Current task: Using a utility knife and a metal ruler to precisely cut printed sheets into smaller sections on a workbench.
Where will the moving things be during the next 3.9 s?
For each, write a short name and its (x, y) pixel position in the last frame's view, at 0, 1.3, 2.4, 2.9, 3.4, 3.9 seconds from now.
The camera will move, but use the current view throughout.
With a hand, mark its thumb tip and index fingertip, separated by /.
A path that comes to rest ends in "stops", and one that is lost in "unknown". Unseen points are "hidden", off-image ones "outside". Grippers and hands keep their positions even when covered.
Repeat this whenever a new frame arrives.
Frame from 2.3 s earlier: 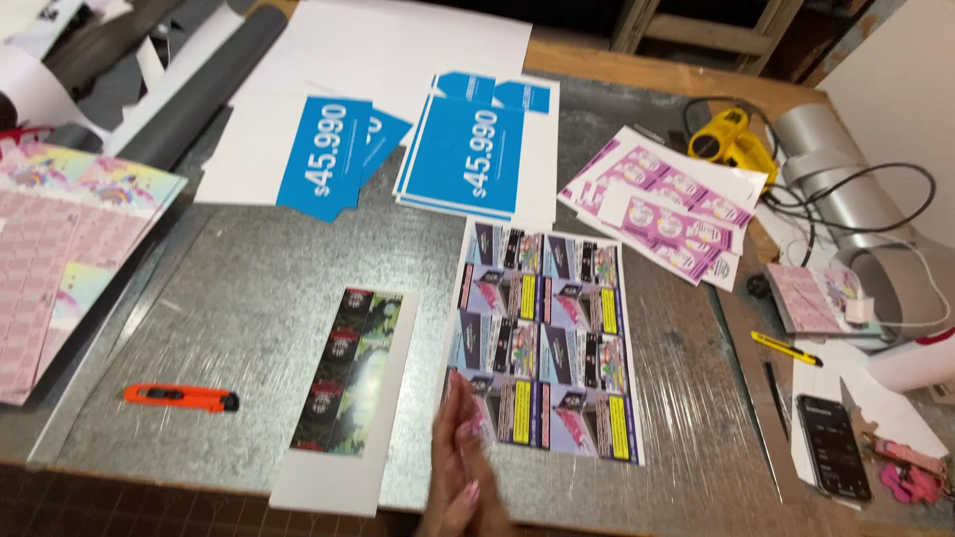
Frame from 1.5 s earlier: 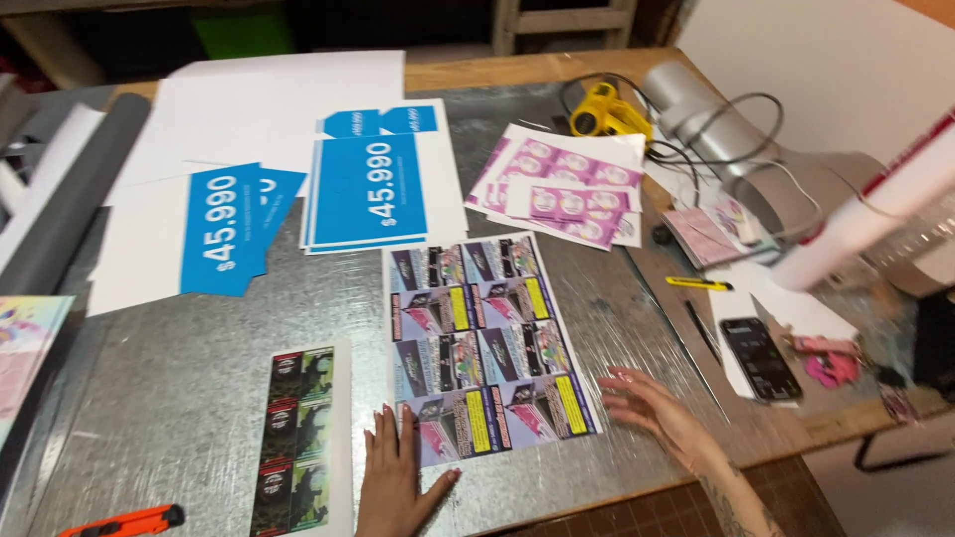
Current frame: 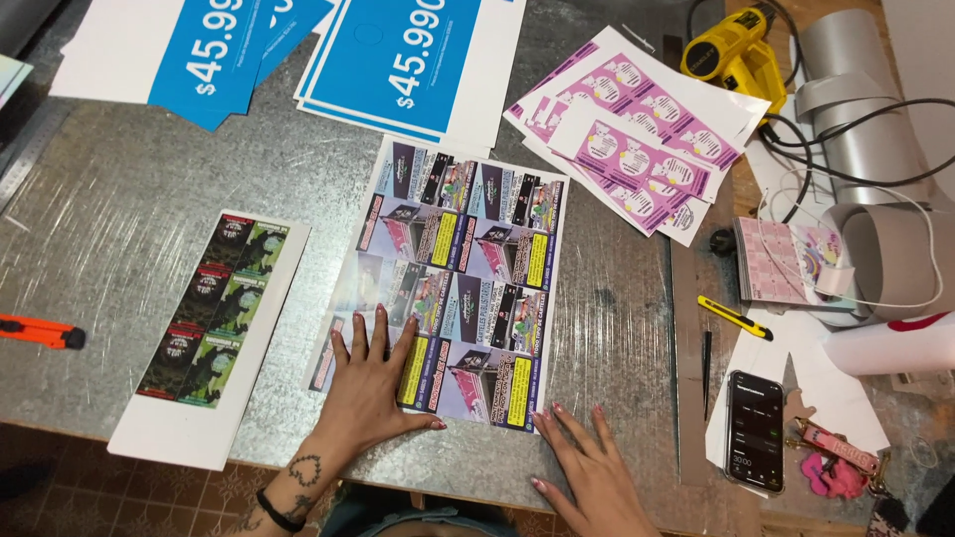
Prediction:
purple multicolor printed sheet: (451, 283) (436, 276) (649, 181) (628, 183) stops
stack of green and black printed sheets: (213, 336) (213, 336) (215, 322) (258, 333) (269, 345) (271, 377)
left hand: (446, 429)/(413, 319) (407, 413)/(409, 321) (260, 358)/(180, 294) (230, 366)/(226, 309) (185, 428)/(253, 449) (241, 433)/(253, 390)
right hand: (529, 481)/(537, 412) (464, 389)/(445, 357) (650, 298)/(652, 242) (249, 466)/(271, 405) (286, 471)/(292, 446) (334, 437)/(386, 388)

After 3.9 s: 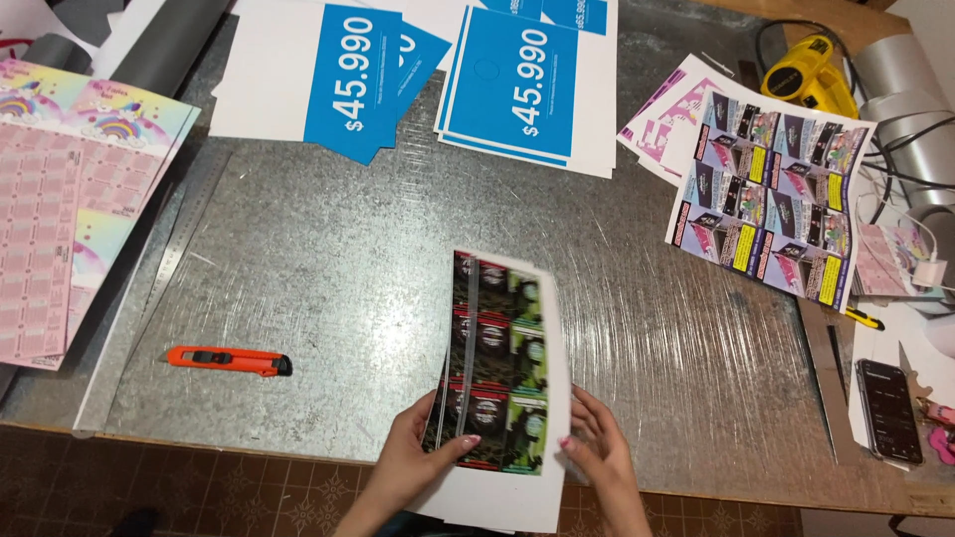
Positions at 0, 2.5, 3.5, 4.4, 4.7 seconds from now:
stack of green and black printed sheets: (497, 385) (719, 322) stops
green and black printed sheet: hidden (728, 430) (451, 370) (441, 347) (441, 347)
orange utility knife: (227, 359) (227, 359) (227, 359) (212, 353) (330, 359)
short metal ruler: (119, 340) (119, 340) (119, 340) (130, 348) (162, 341)
left hand: (478, 438)/(471, 399) (630, 422)/(629, 380) (490, 264)/(501, 239) (75, 477)/(65, 456) (34, 466)/(46, 463)
right hand: (560, 436)/(574, 390) (709, 480)/(715, 475) (563, 453)/(580, 429) (254, 354)/(230, 334) (363, 375)/(358, 372)

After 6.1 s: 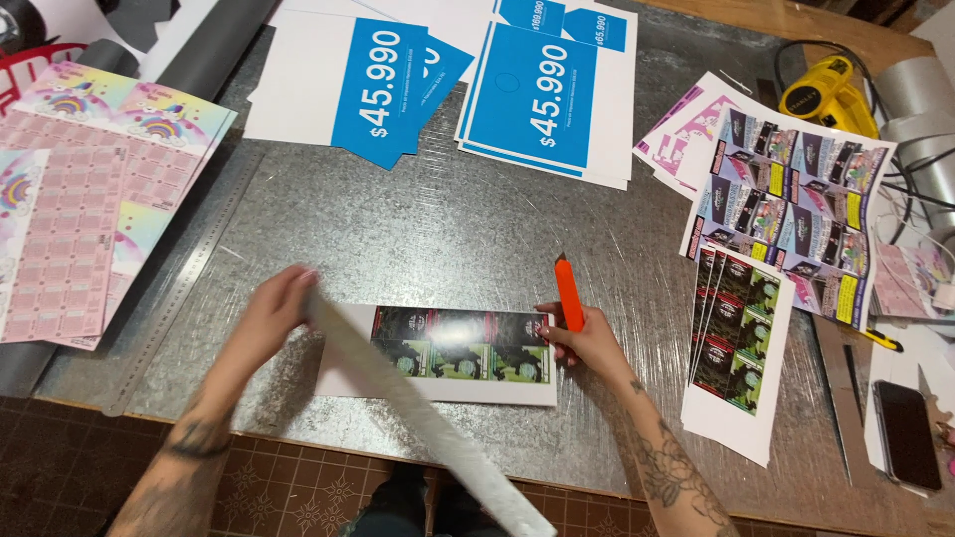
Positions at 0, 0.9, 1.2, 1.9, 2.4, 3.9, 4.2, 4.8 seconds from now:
green and black printed sheet: (445, 352) (451, 343) (451, 343) (451, 343) (412, 326) (400, 328) stops
orange utility knife: (569, 295) (623, 413) (622, 411) (575, 380) (573, 403) (467, 511) stops
short metal ruler: (425, 418) (563, 375) (556, 354) (505, 344) (500, 356) (507, 355) stops
left hand: (316, 280)/(325, 289) (550, 234)/(517, 241) (541, 276)/(559, 265) (481, 399)/(529, 382) (455, 393)/(525, 370) (505, 397)/(521, 312) stops
right hand: (541, 333)/(542, 311) (606, 441)/(600, 462) (593, 441)/(559, 411) (554, 383)/(563, 348) (552, 409)/(540, 381) (481, 471)/(477, 448) (475, 472)/(477, 446) (475, 477)/(476, 446)

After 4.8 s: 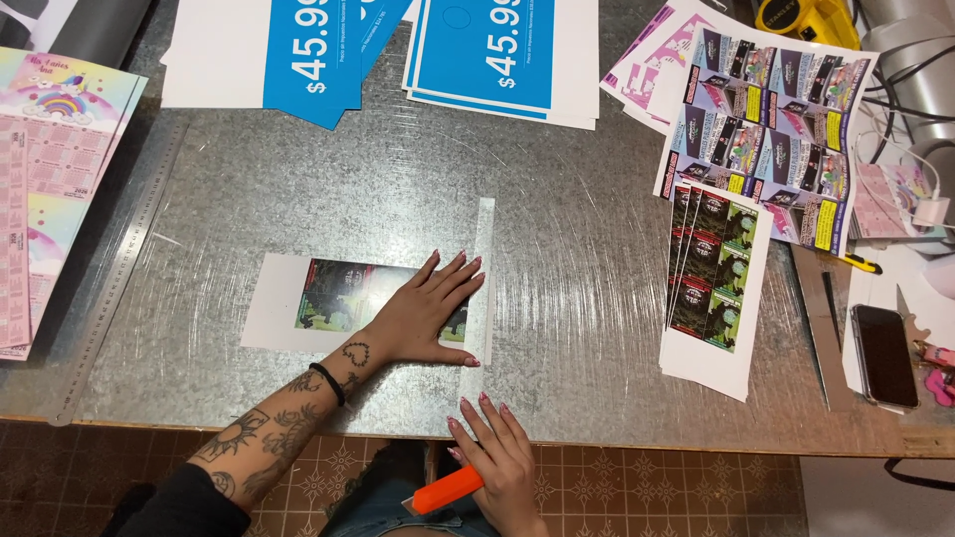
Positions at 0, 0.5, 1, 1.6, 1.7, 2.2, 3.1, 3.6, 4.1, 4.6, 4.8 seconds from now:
orange utility knife: (448, 488) (449, 489) (535, 452) (509, 306) (505, 306) (493, 296) (490, 327) (491, 372) (491, 385) (520, 404) (512, 397)
short metal ruler: (479, 322) (479, 323) (478, 320) (478, 319) (478, 319) (478, 319) (478, 319) (478, 319) (478, 319) (463, 318) (459, 316)
left hand: (477, 367)/(486, 275) (476, 367)/(486, 277) (480, 368)/(484, 276) (483, 366)/(478, 278) (478, 369)/(485, 276) (478, 368)/(487, 277) (480, 373)/(486, 278) (481, 371)/(487, 279) (481, 367)/(489, 276) (468, 365)/(480, 276) (444, 331)/(509, 320)
right hand: (452, 448)/(449, 418) (454, 446)/(450, 419) (499, 441)/(483, 438) (514, 332)/(517, 297) (511, 332)/(514, 294) (498, 330)/(502, 287) (493, 380)/(500, 329) (500, 443)/(503, 378) (503, 460)/(501, 392) (528, 424)/(531, 386) (523, 420)/(524, 383)

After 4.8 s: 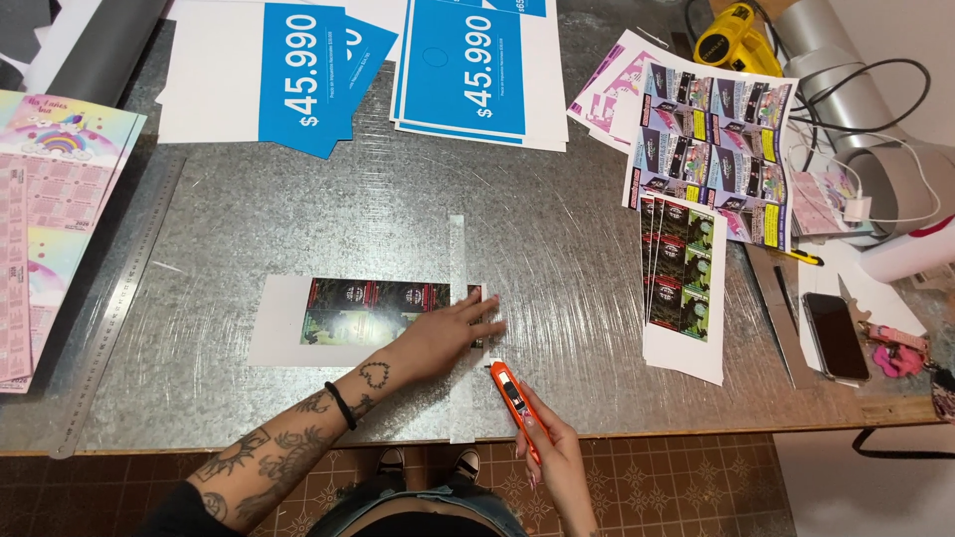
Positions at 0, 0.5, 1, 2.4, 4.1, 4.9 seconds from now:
green and black printed sheet: (367, 321) (367, 321) (367, 321) (379, 331) (431, 327) (482, 316)
orange utility knife: (513, 398) (550, 391) (596, 398) (474, 450) hidden hidden
short metal ruler: (458, 328) (458, 328) (458, 328) (464, 326) (704, 358) (668, 373)
thin white paper strip: (486, 321) (490, 321) (501, 386) (125, 292) stops
left hand: (444, 342)/(504, 326) (496, 393)/(500, 348) (519, 442)/(525, 442) (419, 376)/(407, 287) (419, 439)/(445, 426) (616, 327)/(574, 277)
right hand: (526, 419)/(522, 384) (557, 423)/(566, 385) (591, 418)/(589, 403) (446, 456)/(487, 396) (682, 471)/(681, 468) (688, 473)/(686, 468)

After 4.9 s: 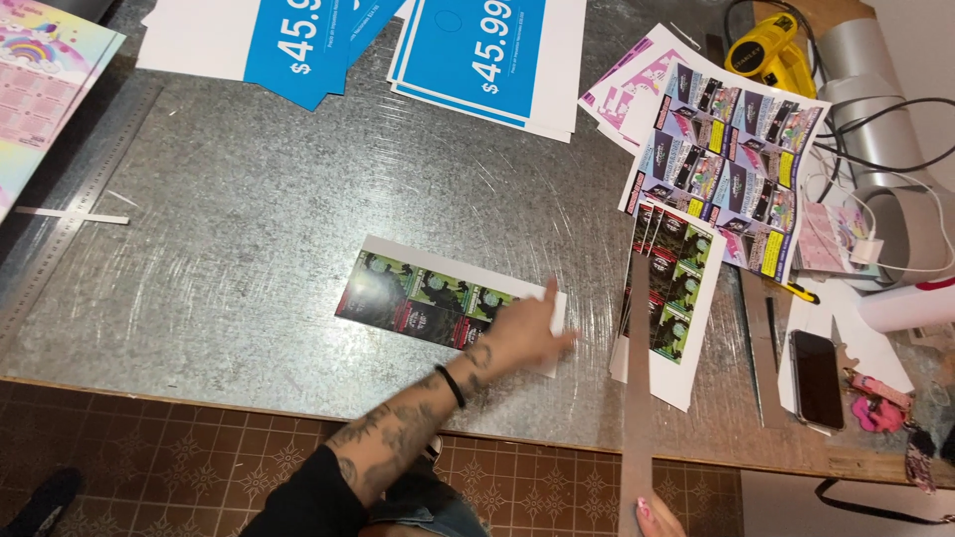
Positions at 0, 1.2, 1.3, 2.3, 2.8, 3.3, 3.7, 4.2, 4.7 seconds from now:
orange utility knife: hidden (524, 493) (575, 432) (578, 381) (580, 381) (580, 378) (578, 381) (566, 376) (563, 374)
short metal ruler: (639, 391) (501, 349) stops
left hand: (584, 337)/(552, 277) (502, 365)/(511, 288) stops
right hand: (640, 495)/(640, 489) (495, 469)/(517, 438) (557, 415)/(561, 388) (559, 379)/(554, 378) (571, 388)/(558, 381) (567, 384)/(567, 389) (569, 393)/(567, 395) (568, 398)/(551, 372) (563, 395)/(554, 364)

